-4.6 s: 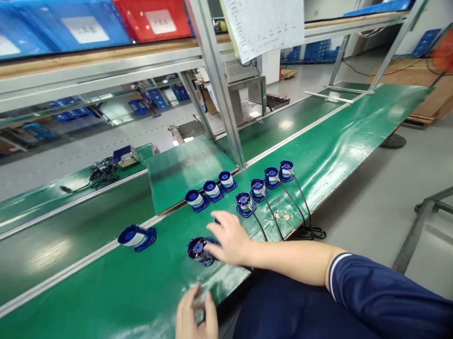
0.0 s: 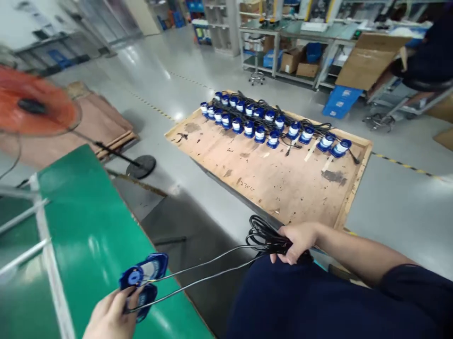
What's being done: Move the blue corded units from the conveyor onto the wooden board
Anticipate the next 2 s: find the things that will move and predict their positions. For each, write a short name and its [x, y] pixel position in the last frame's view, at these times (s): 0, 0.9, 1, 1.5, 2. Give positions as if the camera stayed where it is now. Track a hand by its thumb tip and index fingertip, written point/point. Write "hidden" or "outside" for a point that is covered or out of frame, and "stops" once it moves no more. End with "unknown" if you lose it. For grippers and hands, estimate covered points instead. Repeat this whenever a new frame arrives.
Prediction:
blue unit with black cord: hidden [277, 162] [281, 159] [292, 156] [292, 156]
blue unit with black cord: hidden [273, 154] [278, 151] [284, 144] [282, 148]
right hand: [284, 257]/[275, 265] [324, 128]/[326, 132] [316, 130]/[319, 132] [293, 125]/[289, 124] [283, 132]/[284, 131]

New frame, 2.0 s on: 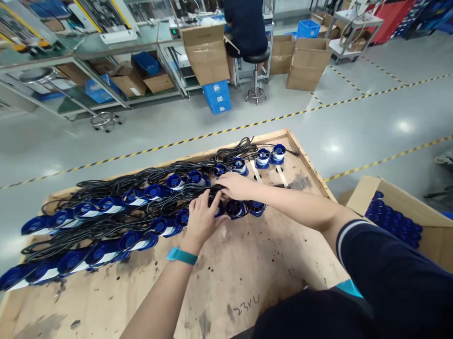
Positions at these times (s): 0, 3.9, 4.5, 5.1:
blue unit with black cord: hidden outside hidden [287, 203]
blue unit with black cord: hidden outside hidden [299, 200]
left hand: [226, 214]/[220, 196] outside/[372, 320] outside [368, 276]/[363, 289]
right hand: [221, 194]/[219, 189] outside unknown

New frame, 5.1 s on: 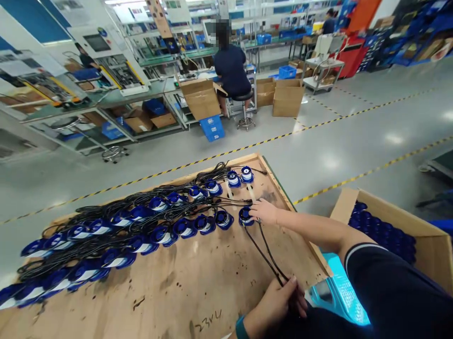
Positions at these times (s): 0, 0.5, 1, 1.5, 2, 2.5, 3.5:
blue unit with black cord: [246, 217] [240, 207] [243, 210] [245, 214] hidden hidden [241, 206]
blue unit with black cord: [255, 213] [255, 201] [259, 206] [261, 210] [256, 203] [252, 208] [255, 201]
left hand: [295, 275]/[302, 293] [285, 253]/[292, 268] [285, 252]/[292, 259] [240, 233]/[263, 255] [260, 212]/[250, 197] [254, 214]/[244, 199] [249, 217]/[232, 197]
right hand: [249, 218]/[251, 215] [276, 221]/[275, 205] [294, 338]/[288, 314] [344, 272]/[315, 272] [227, 180]/[237, 182] [217, 204]/[218, 197] [261, 183]/[260, 177]

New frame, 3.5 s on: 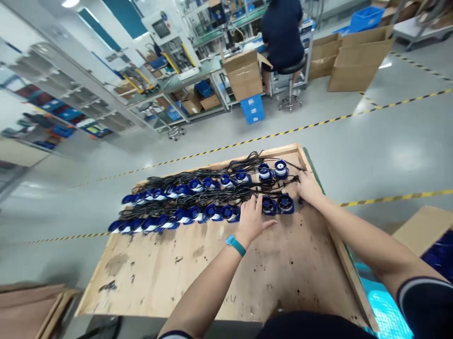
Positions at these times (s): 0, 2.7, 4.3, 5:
left hand: [275, 220]/[260, 194] outside outside unknown

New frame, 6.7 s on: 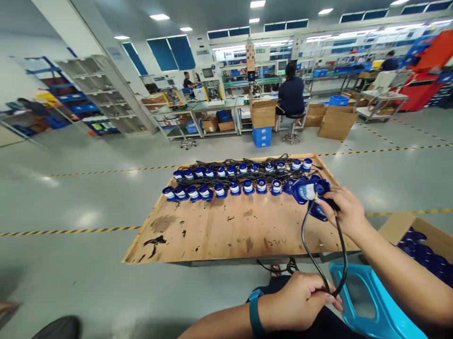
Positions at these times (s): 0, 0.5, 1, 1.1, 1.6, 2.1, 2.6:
blue unit with black cord: [309, 190] [185, 206] [140, 213] [121, 207] [136, 204] [134, 207] [137, 211]
blue unit with black cord: [321, 207] [194, 203] [148, 211] [145, 210] [144, 207] [144, 205] [153, 210]
left hand: [337, 294]/[350, 308] [215, 231]/[219, 236] [145, 234]/[155, 240] [142, 233]/[151, 239] [153, 204]/[154, 200] [150, 192]/[163, 195] [175, 221]/[168, 210]
right hand: [318, 201]/[321, 198] [193, 216]/[198, 213] [165, 222]/[163, 218] [169, 223]/[162, 212] [157, 265]/[168, 248] [159, 228]/[174, 232] [167, 210]/[178, 207]

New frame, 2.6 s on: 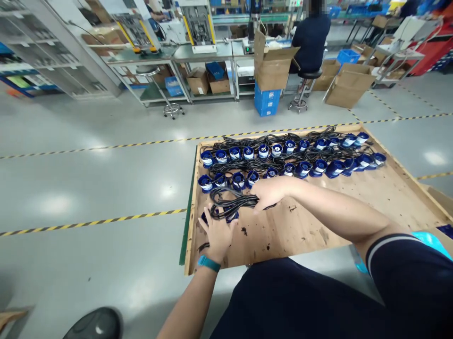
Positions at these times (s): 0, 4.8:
right hand: [255, 214]/[260, 208] outside

